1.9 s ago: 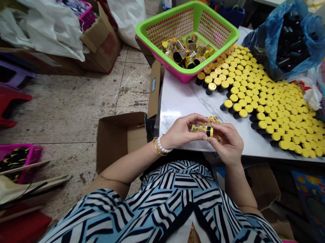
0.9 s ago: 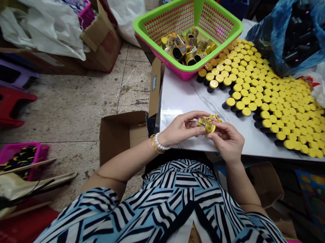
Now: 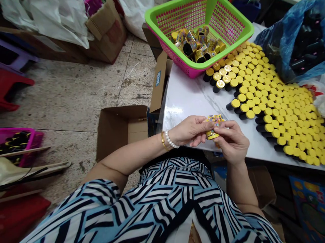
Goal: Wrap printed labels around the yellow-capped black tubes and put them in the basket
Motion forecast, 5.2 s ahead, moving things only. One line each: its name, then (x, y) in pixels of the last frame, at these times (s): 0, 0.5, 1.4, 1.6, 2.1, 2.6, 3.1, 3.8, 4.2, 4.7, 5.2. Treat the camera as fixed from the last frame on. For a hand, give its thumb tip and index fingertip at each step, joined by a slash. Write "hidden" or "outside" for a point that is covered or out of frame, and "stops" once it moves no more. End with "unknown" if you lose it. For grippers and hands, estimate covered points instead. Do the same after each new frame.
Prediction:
yellow-capped black tube: (234, 105) (234, 105) (234, 105) (234, 105) (234, 105) (234, 105) (234, 105) (234, 105) (231, 106) (221, 120) (220, 119)
yellow printed label sleeve: hidden hidden hidden (218, 121) (225, 118) (215, 121) (215, 128) (207, 125) (207, 116) (208, 115) (210, 116)
left hand: (217, 123)/(209, 131) (217, 122)/(210, 133) (217, 60)/(210, 39) (218, 119)/(215, 116) (225, 116)/(220, 117) (216, 125)/(211, 123) (211, 126)/(207, 130) (210, 128)/(206, 128) (205, 115)/(203, 118) (208, 113)/(204, 116) (211, 113)/(209, 118)
right hand: (214, 137)/(216, 130) (213, 137)/(216, 136) (235, 108)/(237, 100) (240, 109)/(240, 104) (230, 121)/(226, 117) (219, 123)/(216, 121) (219, 122)/(216, 127) (214, 127)/(208, 131) (233, 107)/(233, 102) (222, 122)/(221, 114) (216, 124)/(226, 116)

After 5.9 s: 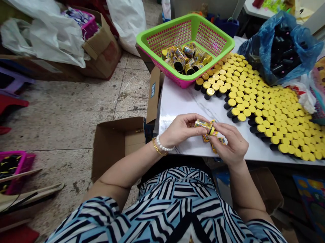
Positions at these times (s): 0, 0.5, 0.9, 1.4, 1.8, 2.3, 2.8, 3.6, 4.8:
yellow-capped black tube: (206, 128) (206, 128) (208, 131) (206, 132) (206, 132) (206, 133) (205, 132) (191, 58) hidden
yellow printed label sleeve: (203, 126) (204, 127) (206, 130) (206, 131) (206, 131) (206, 132) (204, 130) (191, 58) hidden
yellow printed label sleeve: hidden hidden hidden hidden hidden hidden hidden (213, 126) (222, 130)
left hand: (210, 132)/(209, 124) (208, 135)/(208, 125) (212, 136)/(210, 129) (209, 118)/(204, 132) (210, 131)/(205, 133) (210, 123)/(205, 132) (211, 128)/(205, 135) (210, 129)/(209, 124) (214, 139)/(217, 131)
right hand: (210, 138)/(213, 126) (209, 136)/(214, 127) (212, 135)/(212, 128) (208, 137)/(211, 131) (209, 137)/(212, 131) (209, 136)/(209, 133) (208, 137)/(210, 129) (232, 131)/(229, 128) (219, 134)/(216, 133)

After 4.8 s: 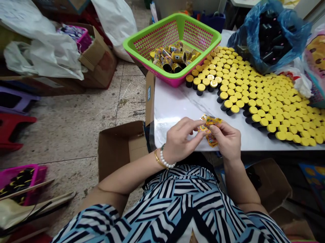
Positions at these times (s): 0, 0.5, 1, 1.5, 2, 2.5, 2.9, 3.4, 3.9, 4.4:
yellow-capped black tube: (233, 110) (233, 110) (233, 110) (233, 110) (236, 113) (214, 124) (210, 122) (207, 124) (210, 126) (198, 130)
yellow printed label sleeve: (212, 123) (207, 126) (204, 127) (198, 129) (196, 128) (198, 120) (199, 121) (200, 122) (206, 125) (197, 129)
left hand: (204, 132)/(206, 124) (201, 131)/(200, 129) (203, 131)/(197, 130) (198, 134)/(195, 131) (198, 127)/(196, 128) (199, 117)/(198, 120) (199, 118)/(197, 123) (197, 117)/(197, 122) (193, 125)/(193, 118) (202, 136)/(203, 126)
right hand: (209, 126)/(207, 127) (207, 128)/(201, 127) (202, 131)/(198, 130) (195, 134)/(194, 136) (229, 110)/(236, 111) (219, 125)/(217, 116) (214, 123)/(214, 115) (207, 129)/(213, 120) (209, 133)/(217, 123) (202, 138)/(205, 127)

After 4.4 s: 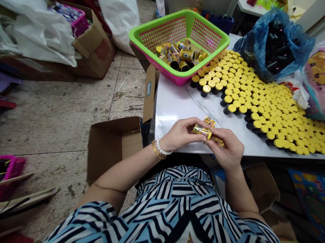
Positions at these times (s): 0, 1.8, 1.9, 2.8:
yellow-capped black tube: (203, 132) (188, 112) hidden hidden
yellow printed label sleeve: (202, 132) (191, 113) hidden hidden
left hand: (209, 140)/(209, 129) (198, 103)/(194, 107) unknown
right hand: (206, 141)/(211, 131) (210, 128)/(212, 117) (225, 117)/(227, 109) (250, 140)/(253, 136)

